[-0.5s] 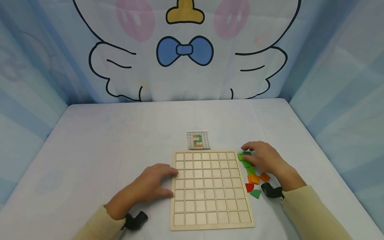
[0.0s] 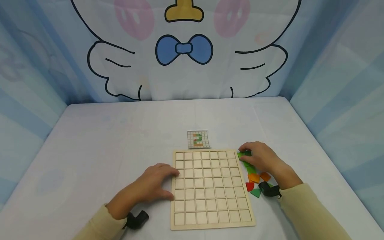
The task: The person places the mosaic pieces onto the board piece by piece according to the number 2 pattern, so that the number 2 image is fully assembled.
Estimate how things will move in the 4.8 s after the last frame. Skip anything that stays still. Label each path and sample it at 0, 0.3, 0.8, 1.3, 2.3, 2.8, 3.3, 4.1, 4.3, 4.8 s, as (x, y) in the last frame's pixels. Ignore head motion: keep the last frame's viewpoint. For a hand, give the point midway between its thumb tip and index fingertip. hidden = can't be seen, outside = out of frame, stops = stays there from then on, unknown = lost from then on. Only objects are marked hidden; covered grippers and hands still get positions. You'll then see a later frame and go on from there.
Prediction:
light green square tile: (241, 155) (241, 155) (242, 153) (242, 153) (222, 155) (205, 161) (200, 163) stops
right hand: (240, 154) (240, 154) (240, 153) (240, 152) (222, 155) (204, 160) (198, 161) (196, 162) (196, 162) (197, 159)

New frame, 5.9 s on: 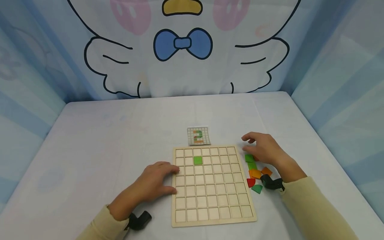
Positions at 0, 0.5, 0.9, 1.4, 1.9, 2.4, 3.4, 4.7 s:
light green square tile: (249, 158) (249, 158) (249, 158) (248, 157) (247, 156) (247, 154) (233, 152) (210, 159)
right hand: (243, 144) (246, 152) (248, 156) (249, 156) (247, 156) (246, 154) (233, 151) (209, 157)

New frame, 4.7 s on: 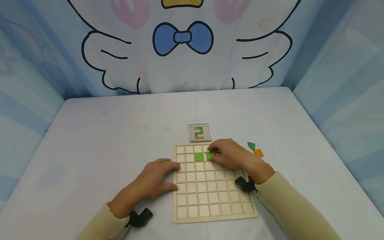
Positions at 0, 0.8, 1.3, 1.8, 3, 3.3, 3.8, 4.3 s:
right hand: (210, 154) (207, 155) (210, 154) (228, 150) (250, 145) (249, 145) (247, 145) (246, 144)

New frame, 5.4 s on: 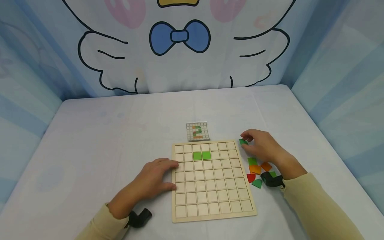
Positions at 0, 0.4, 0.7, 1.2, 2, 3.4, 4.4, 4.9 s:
dark green quarter-circle tile: (243, 142) (236, 143) (231, 145) (223, 149) (217, 152) (215, 155) stops
right hand: (242, 141) (235, 142) (230, 144) (223, 148) (216, 150) (217, 151) (245, 146) (257, 148)

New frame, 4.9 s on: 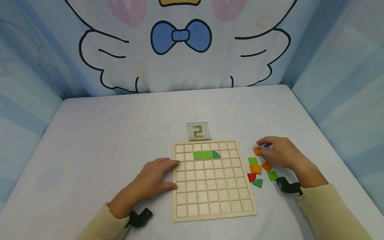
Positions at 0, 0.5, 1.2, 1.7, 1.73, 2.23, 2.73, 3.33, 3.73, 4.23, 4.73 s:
orange square tile: (257, 151) (257, 151) (252, 148) (240, 153) (239, 154) (227, 158) (221, 162) (219, 163) stops
right hand: (257, 148) (258, 149) (253, 148) (241, 153) (240, 153) (229, 157) (223, 160) (220, 161) (219, 161) (219, 160) (225, 155)

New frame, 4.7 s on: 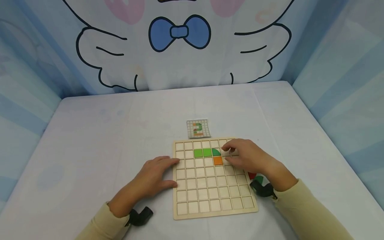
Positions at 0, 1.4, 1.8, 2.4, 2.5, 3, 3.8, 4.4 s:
red quarter-circle tile: (252, 176) (252, 176) (252, 176) (252, 176) (251, 175) (251, 172) (251, 165) (250, 162)
light green square tile: (253, 158) (253, 158) (253, 158) (253, 158) (253, 158) (252, 156) (252, 151) (252, 149)
right hand: (225, 153) (263, 152) (259, 159) (252, 168) (251, 169) (249, 169) (249, 165) (247, 162)

